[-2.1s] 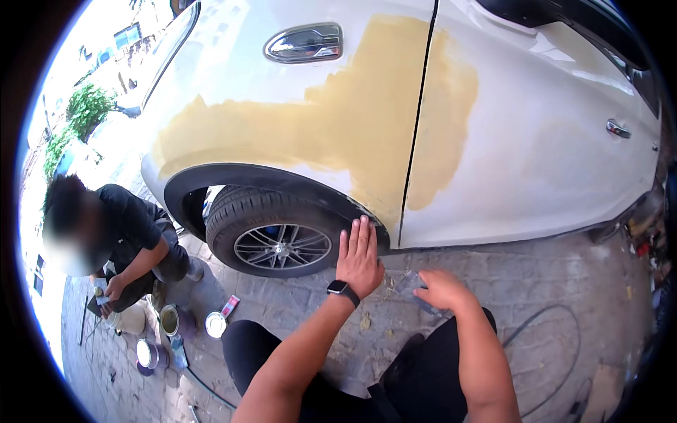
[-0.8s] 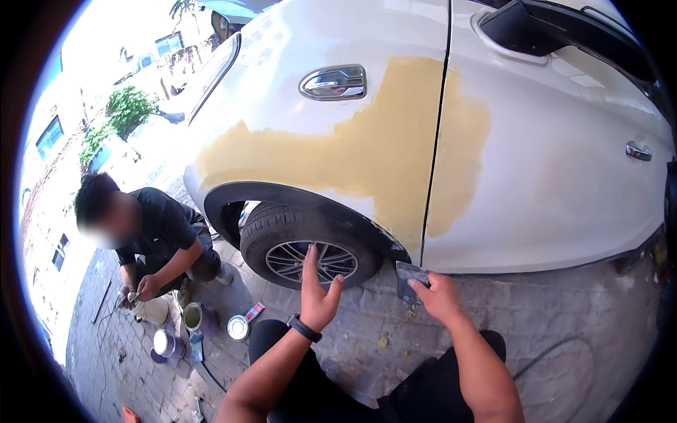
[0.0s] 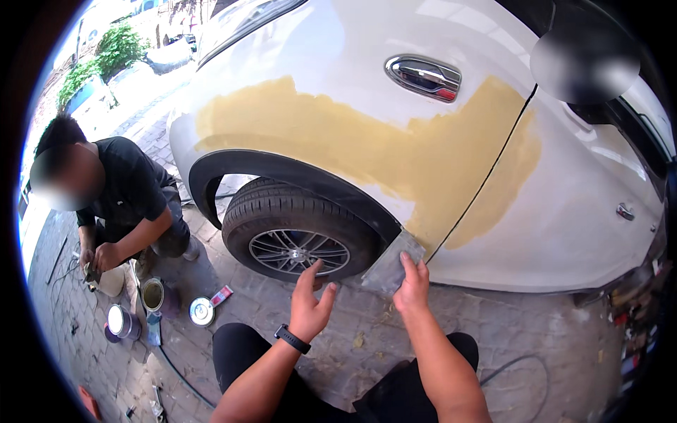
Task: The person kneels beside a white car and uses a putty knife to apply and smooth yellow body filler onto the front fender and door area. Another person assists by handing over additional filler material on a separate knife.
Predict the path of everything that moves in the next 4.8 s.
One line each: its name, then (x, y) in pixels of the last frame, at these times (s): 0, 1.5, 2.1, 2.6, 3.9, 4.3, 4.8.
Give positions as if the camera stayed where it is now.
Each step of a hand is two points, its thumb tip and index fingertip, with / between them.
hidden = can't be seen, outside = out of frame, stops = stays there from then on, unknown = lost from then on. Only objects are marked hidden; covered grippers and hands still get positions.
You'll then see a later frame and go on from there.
gray metal putty scraper: (394, 263) (388, 263) (389, 259) (376, 292) (357, 303) (437, 268) (532, 183)
gray metal putty scraper: hidden hidden hidden hidden (353, 309) (431, 264) (524, 181)
left hand: (333, 286)/(319, 262) (338, 291)/(328, 269) (338, 290)/(330, 269) (360, 293)/(355, 296) (342, 289)/(343, 294) (326, 281)/(329, 274) (360, 294)/(359, 287)
right hand: (405, 254)/(402, 246) (399, 252)/(395, 246) (398, 250)/(395, 242) (376, 286)/(370, 282) (356, 306)/(355, 304) (439, 270)/(443, 256) (531, 179)/(531, 177)

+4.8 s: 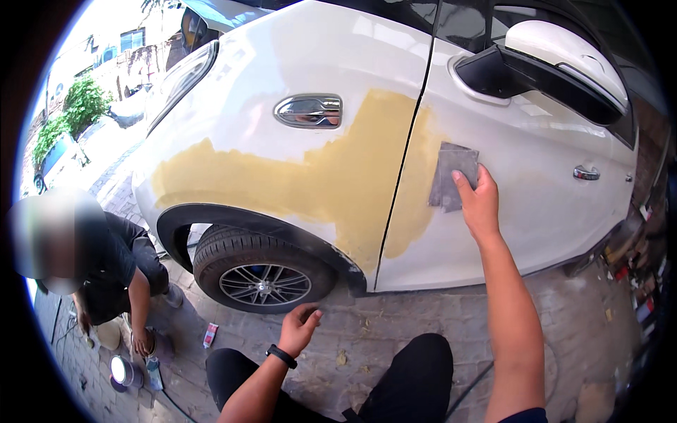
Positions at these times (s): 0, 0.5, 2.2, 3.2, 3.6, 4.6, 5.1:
gray metal putty scraper: (456, 177) (395, 269) (433, 163) (440, 157) (416, 208) (427, 206) (407, 243)
gray metal putty scraper: (447, 178) (344, 314) (334, 326) (333, 325) (334, 319) stops
left hand: (320, 314)/(320, 308) (338, 328)/(343, 321) (330, 328)/(324, 330) stops
right hand: (453, 173)/(456, 171) (393, 266)/(393, 260) (422, 166)/(448, 146) (429, 164)/(457, 147) (408, 210)/(431, 194) (415, 208)/(440, 193) (402, 244)/(417, 229)

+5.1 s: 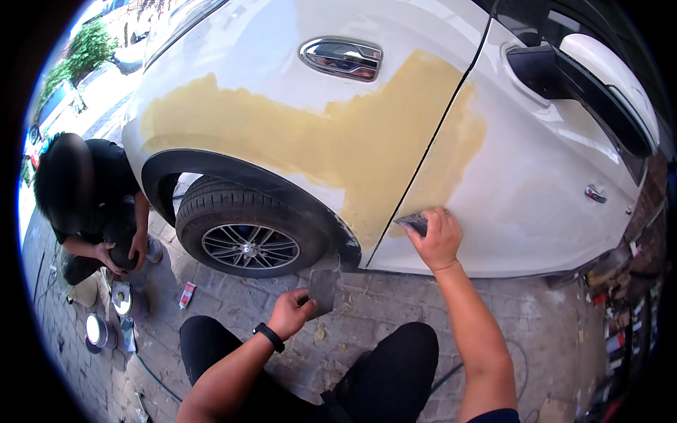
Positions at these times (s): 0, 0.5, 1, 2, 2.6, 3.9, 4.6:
gray metal putty scraper: (414, 223) (409, 239) (410, 224) (398, 245) (419, 208) (466, 120) (406, 211)
right hand: (408, 223)/(428, 211) (405, 241)/(419, 229) (407, 227)/(422, 216) (397, 228)/(406, 227) (423, 187)/(431, 188) (481, 91)/(484, 93) (420, 184)/(425, 186)

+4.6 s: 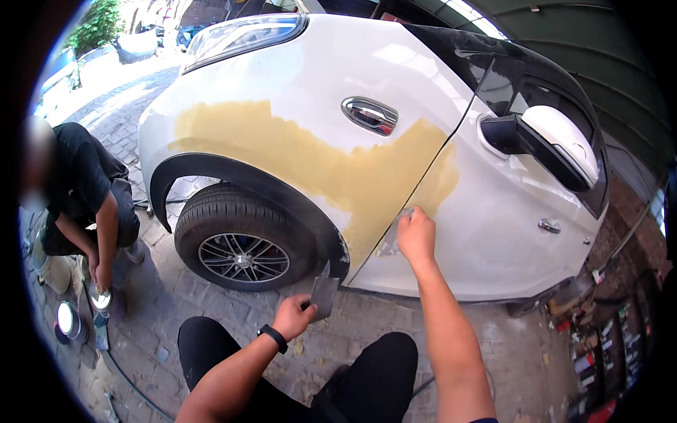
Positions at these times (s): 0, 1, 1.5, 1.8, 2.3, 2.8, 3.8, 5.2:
gray metal putty scraper: (394, 235) (375, 267) (370, 270) (409, 211) (446, 161) (373, 266) (362, 275) (416, 219)
left hand: (315, 307)/(311, 305) (314, 308)/(309, 307) (310, 310)/(309, 306) (314, 311)/(312, 306) (311, 309)/(303, 309) (314, 309)/(309, 308) (307, 309)/(305, 307) (306, 310)/(298, 312)
right hand: (406, 215)/(409, 217) (382, 250)/(386, 246) (377, 255)/(381, 249) (417, 194)/(420, 192) (459, 141)/(459, 148) (381, 249)/(385, 249) (363, 272)/(367, 269) (419, 215)/(428, 214)

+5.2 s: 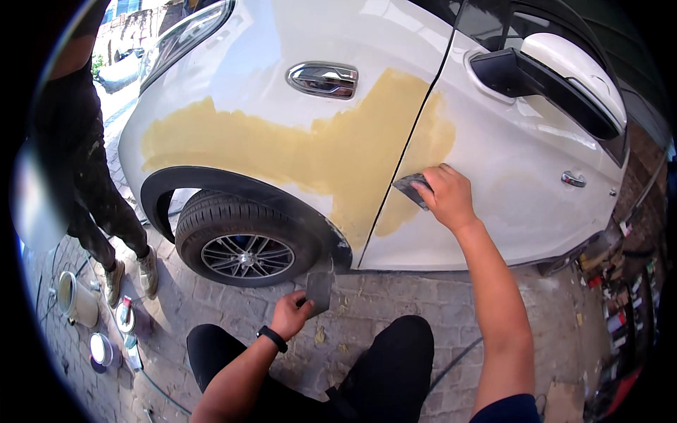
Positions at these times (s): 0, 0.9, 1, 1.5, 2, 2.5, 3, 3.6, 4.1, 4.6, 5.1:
gray metal putty scraper: (414, 189) (392, 229) (385, 240) (412, 237) (402, 248) (375, 262) (358, 269) (375, 255) stops
gray metal putty scraper: (317, 293) (321, 293) (322, 292) (328, 294) (322, 294) (320, 298) (332, 295) (361, 280) (363, 278) stops
left hand: (311, 302)/(304, 306) (314, 302)/(305, 307) (314, 302)/(305, 307) (321, 302)/(312, 306) (318, 303)/(315, 307) (318, 288)/(334, 289) (346, 272)/(341, 280) (365, 252)/(357, 253) (363, 248)/(350, 260) stops
right hand: (416, 184)/(427, 181) (396, 234)/(403, 229) (391, 243)/(398, 237) (424, 238)/(422, 241) (404, 246)/(406, 242) (375, 266)/(380, 260) (365, 281)/(374, 269) (377, 253)/(373, 255) (373, 252)/(367, 252) stops

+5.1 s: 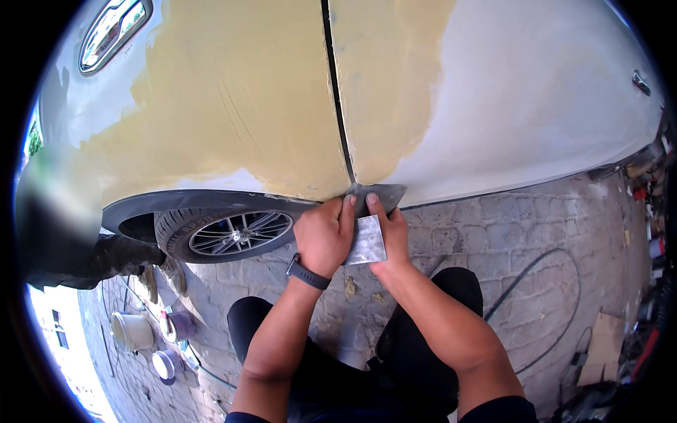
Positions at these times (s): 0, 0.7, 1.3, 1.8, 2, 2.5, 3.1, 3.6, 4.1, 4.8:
gray metal putty scraper: (377, 200) (386, 187) (380, 196) (386, 186) (404, 179) (397, 229) (338, 289) (317, 293) (350, 254) (332, 272)
gray metal putty scraper: (365, 240) (370, 235) (365, 240) (372, 233) (388, 241) (339, 286) (316, 353) (297, 337) (315, 336) (302, 270)
left hand: (351, 198)/(339, 220) (357, 193)/(345, 215) (353, 198)/(339, 220) (358, 190)/(348, 210) (378, 195)/(368, 210) (349, 247)/(346, 237) (328, 325)/(326, 323) (307, 303)/(308, 307) (321, 301)/(319, 304) (294, 268)/(299, 261)
right hand: (373, 196)/(369, 197) (382, 186)/(384, 184) (375, 193)/(375, 192) (382, 182)/(387, 181) (404, 175)/(404, 171) (405, 228)/(413, 211) (334, 288)/(331, 275) (311, 294)/(309, 280) (351, 246)/(344, 234) (322, 272)/(320, 257)

